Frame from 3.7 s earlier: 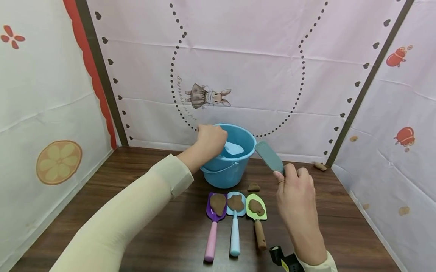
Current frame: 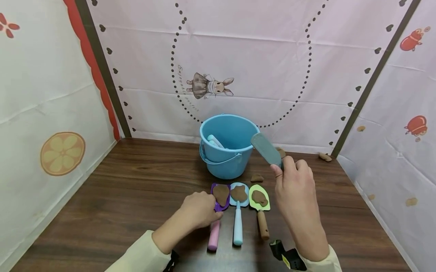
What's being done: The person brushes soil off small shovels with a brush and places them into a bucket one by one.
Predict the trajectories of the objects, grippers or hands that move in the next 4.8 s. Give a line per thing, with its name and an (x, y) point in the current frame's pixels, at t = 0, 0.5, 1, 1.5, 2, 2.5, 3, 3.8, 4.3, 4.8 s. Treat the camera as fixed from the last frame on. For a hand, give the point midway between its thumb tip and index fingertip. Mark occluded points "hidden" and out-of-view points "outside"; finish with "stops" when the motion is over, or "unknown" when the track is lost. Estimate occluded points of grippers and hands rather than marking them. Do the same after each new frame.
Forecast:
gray-green brush: (272, 155) (273, 155) (273, 154) (271, 155) (267, 157) (249, 162) (233, 169) (244, 164) (229, 171) (246, 163)
purple shovel with pink handle: (218, 209) (218, 206) (216, 203) (217, 195) (218, 182) (215, 165) (225, 150) (218, 164) (223, 154) (219, 167)
brown soil clump: (221, 194) (222, 194) (222, 192) (235, 185) (241, 176) (233, 167) (240, 155) (241, 150) (237, 155) (243, 151)
left hand: (208, 214) (207, 220) (204, 217) (199, 200) (204, 183) (201, 163) (203, 162) (206, 166) stops
right hand: (268, 168) (268, 168) (269, 168) (267, 167) (263, 168) (246, 173) (231, 179) (242, 174) (230, 180) (243, 172)

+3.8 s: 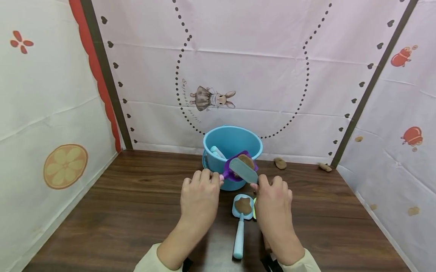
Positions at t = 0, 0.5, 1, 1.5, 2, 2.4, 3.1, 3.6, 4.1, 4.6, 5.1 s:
gray-green brush: (249, 175) (234, 182) (251, 174) (236, 182) (247, 176) (243, 177) (247, 177) (251, 173) (253, 174) (237, 182) (265, 169)
purple shovel with pink handle: (225, 175) (229, 165) (225, 178) (232, 166) (226, 181) (225, 179) (226, 179) (224, 179) (226, 181) (236, 168) (225, 181)
right hand: (247, 185) (235, 191) (248, 183) (235, 191) (245, 185) (241, 187) (246, 185) (249, 183) (250, 184) (240, 189) (260, 180)

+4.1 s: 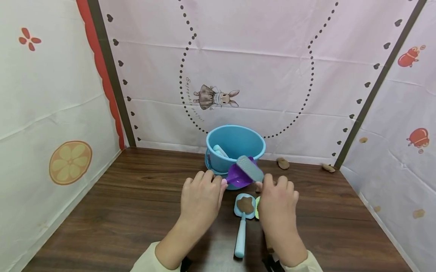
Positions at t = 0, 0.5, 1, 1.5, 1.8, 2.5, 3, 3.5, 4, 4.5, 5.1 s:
gray-green brush: (255, 173) (239, 181) (268, 168) (257, 173) (275, 167) (272, 165) (270, 166) (238, 182) (269, 167) (241, 182) (252, 175)
purple shovel with pink handle: (228, 180) (239, 167) (227, 179) (227, 179) (228, 179) (235, 184) stops
left hand: (214, 183) (213, 183) (212, 183) (213, 182) (214, 182) (223, 190) stops
right hand: (253, 183) (242, 188) (262, 179) (255, 183) (271, 179) (269, 178) (267, 178) (239, 192) (266, 179) (243, 190) (252, 184)

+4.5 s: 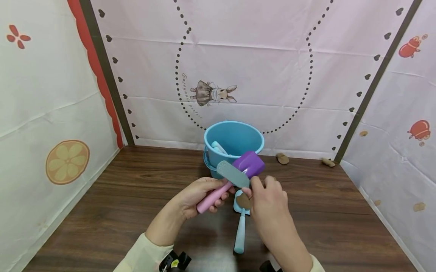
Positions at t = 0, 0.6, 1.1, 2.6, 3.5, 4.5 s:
gray-green brush: (239, 178) (250, 171) (272, 162) (264, 165) (277, 160) (280, 158)
purple shovel with pink handle: (233, 180) (233, 180) (232, 181) (231, 181) (232, 182) (221, 140)
left hand: (221, 184) (220, 185) (220, 185) (219, 185) (220, 185) (209, 148)
right hand: (241, 187) (250, 180) (268, 174) (261, 176) (275, 173) (276, 171)

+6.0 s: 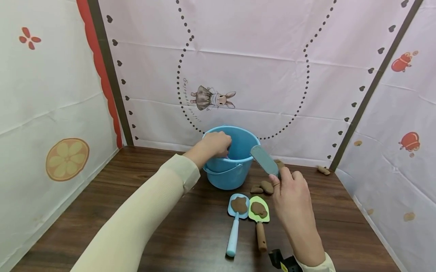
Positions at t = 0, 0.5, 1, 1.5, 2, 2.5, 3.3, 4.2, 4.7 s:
gray-green brush: (269, 165) (270, 164) (268, 165) (267, 165) (267, 166) (269, 165) (269, 166) (246, 175) (235, 180)
light blue shovel: (236, 220) (236, 220) (236, 220) (236, 220) (236, 220) (236, 219) (235, 216) (217, 172) (220, 165)
brown soil clump: (239, 205) (239, 205) (239, 205) (239, 205) (239, 205) (239, 205) (241, 206) (239, 161) (241, 162)
left hand: (220, 153) (222, 147) (209, 165) (206, 171) (213, 182) (227, 226) (227, 227) (201, 179) (205, 174)
right hand: (265, 177) (266, 178) (264, 178) (263, 179) (263, 179) (265, 178) (265, 178) (243, 187) (234, 193)

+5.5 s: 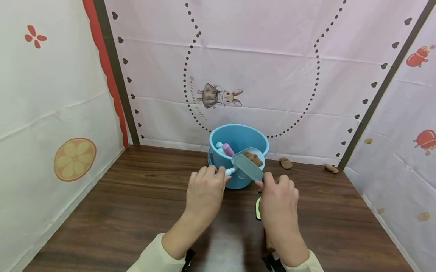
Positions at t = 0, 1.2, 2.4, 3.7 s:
gray-green brush: (253, 172) (275, 163) (271, 166) (245, 176)
brown soil clump: (253, 159) (248, 163) (258, 146) hidden
right hand: (252, 182) (268, 174) (267, 176) (245, 186)

